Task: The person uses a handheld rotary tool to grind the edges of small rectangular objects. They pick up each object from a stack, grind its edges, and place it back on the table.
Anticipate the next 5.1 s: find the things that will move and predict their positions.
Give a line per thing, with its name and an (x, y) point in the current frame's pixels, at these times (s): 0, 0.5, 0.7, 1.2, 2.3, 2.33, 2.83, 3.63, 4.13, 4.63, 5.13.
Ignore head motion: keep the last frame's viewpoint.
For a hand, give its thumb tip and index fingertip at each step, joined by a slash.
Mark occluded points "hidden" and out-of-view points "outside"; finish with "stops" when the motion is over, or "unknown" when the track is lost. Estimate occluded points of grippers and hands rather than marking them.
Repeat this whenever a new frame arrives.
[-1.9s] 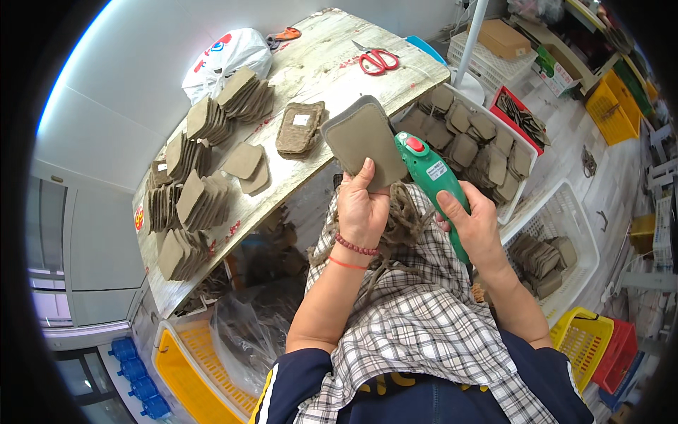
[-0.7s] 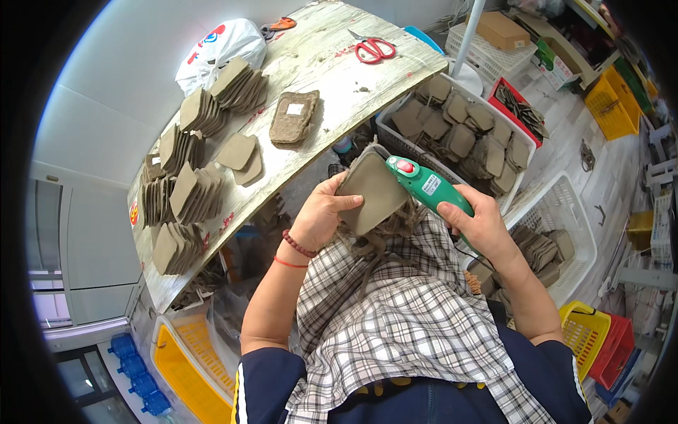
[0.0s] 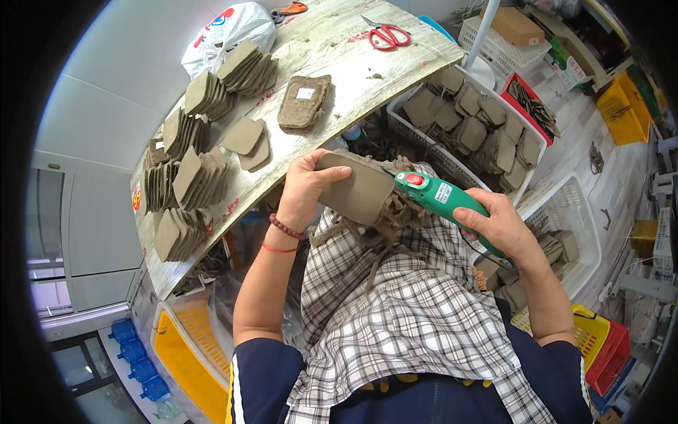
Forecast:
green electric rotary trimming tool: (445, 198) (429, 194) (411, 183) (454, 174) (435, 171) (436, 172) (447, 161) (464, 185) (449, 179) (449, 193) (447, 202)
khaki rectangular fabric pad: (354, 188) (366, 209) (363, 210) (239, 131) stops
khaki rectangular fabric pad: (304, 101) (304, 101) (304, 101) (304, 101) (339, 99) (341, 99) (373, 120) (377, 158) (384, 179) (353, 179) (357, 183)
left hand: (348, 170)/(344, 160) (367, 193)/(367, 177) (360, 189)/(360, 167) (277, 125)/(242, 123) (340, 113)/(329, 100) (344, 113)/(333, 101) (379, 137)/(368, 121) (364, 167)/(366, 136) (376, 186)/(382, 158) (340, 163)/(340, 153) (347, 165)/(346, 155)
right hand: (455, 213)/(454, 211) (435, 208)/(438, 207) (422, 194)/(424, 197) (461, 184)/(458, 192) (441, 189)/(440, 188) (442, 189)/(442, 188) (452, 176)/(450, 179) (473, 205)/(474, 194) (457, 195)/(456, 195) (459, 206)/(457, 209) (458, 216)/(457, 216)

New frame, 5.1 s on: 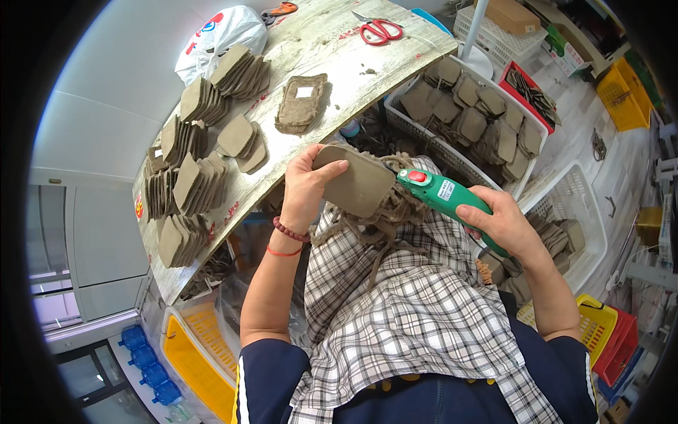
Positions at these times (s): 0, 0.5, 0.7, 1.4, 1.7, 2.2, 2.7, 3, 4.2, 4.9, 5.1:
green electric rotary trimming tool: (447, 196) (436, 190) (427, 187) (436, 186) (450, 165) (455, 176) (428, 160) (430, 160) (466, 163) (450, 173) (454, 177)
khaki rectangular fabric pad: (354, 181) (374, 202) (380, 210) (348, 180) (247, 133) (231, 134) stops
khaki rectangular fabric pad: (302, 102) (302, 102) (302, 102) (302, 102) (302, 102) (302, 102) (274, 94) (316, 96) (377, 143) (386, 177) (377, 183)
left hand: (344, 163)/(342, 152) (370, 183)/(371, 171) (376, 186)/(378, 176) (333, 162)/(334, 155) (241, 143)/(233, 137) (309, 108)/(286, 99) (284, 106)/(276, 94) (317, 111)/(317, 100) (366, 157)/(370, 136) (377, 183)/(378, 157) (366, 184)/(369, 162)
right hand: (459, 211)/(458, 210) (446, 206)/(448, 204) (436, 200)/(438, 195) (447, 203)/(448, 199) (458, 180)/(458, 182) (464, 190)/(463, 192) (437, 176)/(437, 177) (436, 179)/(436, 179) (476, 181)/(473, 174) (460, 193)/(460, 187) (464, 191)/(462, 195)

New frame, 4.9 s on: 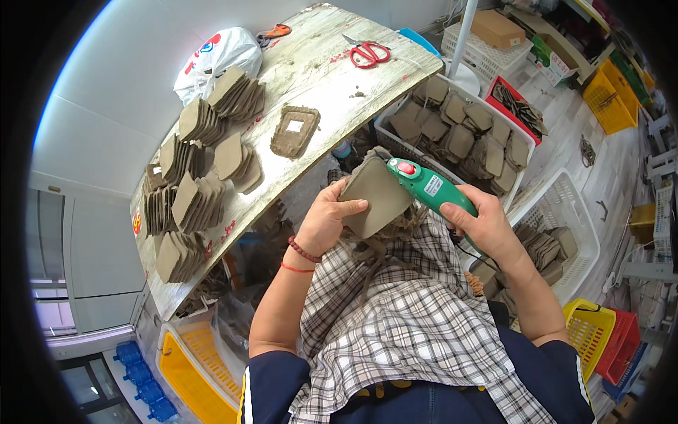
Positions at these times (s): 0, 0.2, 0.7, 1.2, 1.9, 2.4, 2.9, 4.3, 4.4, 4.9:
green electric rotary trimming tool: (434, 190) (438, 193) (438, 211) (423, 211) (427, 191) (438, 190) (421, 183) (455, 181) (459, 187) (449, 203)
khaki rectangular fabric pad: (374, 196) (366, 202) (346, 205) (362, 222) (245, 151) (229, 147) stops
khaki rectangular fabric pad: (296, 131) (296, 131) (296, 131) (296, 131) (296, 131) (290, 123) (281, 122) (379, 166) (378, 170) (383, 197)
left hand: (366, 202)/(367, 177) (356, 203)/(358, 182) (338, 190)/(338, 180) (362, 208)/(362, 195) (238, 152)/(232, 147) (309, 140)/(290, 123) (284, 141)/(282, 122) (379, 173)/(374, 150) (372, 176)/(369, 149) (376, 200)/(378, 170)
right hand: (444, 208)/(445, 202) (448, 206)/(447, 210) (449, 223)/(450, 224) (432, 225)/(435, 222) (436, 199)/(433, 206) (448, 200)/(445, 206) (428, 195)/(427, 201) (462, 197)/(458, 193) (468, 204)/(465, 198) (456, 222)/(461, 206)

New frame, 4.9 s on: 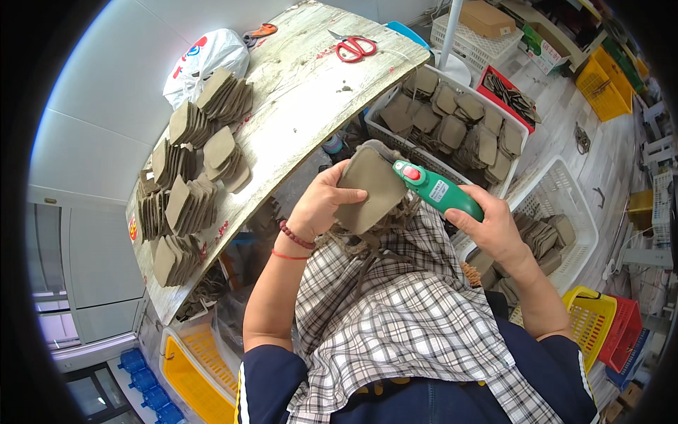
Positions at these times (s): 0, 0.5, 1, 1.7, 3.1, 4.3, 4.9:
green electric rotary trimming tool: (441, 193) (437, 190) (432, 205) (417, 200) (359, 83) (378, 54) (378, 54)
khaki rectangular fabric pad: (370, 190) (345, 190) (346, 210) (346, 210) (218, 148) (287, 73) (287, 73)
left hand: (366, 194)/(368, 163) (340, 181)/(331, 173) (346, 196)/(342, 185) (344, 197)/(344, 166) (224, 147)/(195, 152) (253, 89)/(248, 69) (329, 109)/(328, 83)
right hand: (448, 212)/(453, 195) (448, 203)/(445, 205) (442, 219)/(444, 217) (426, 214)/(427, 209) (352, 92)/(365, 78) (461, 148)/(472, 136) (499, 270)/(508, 278)

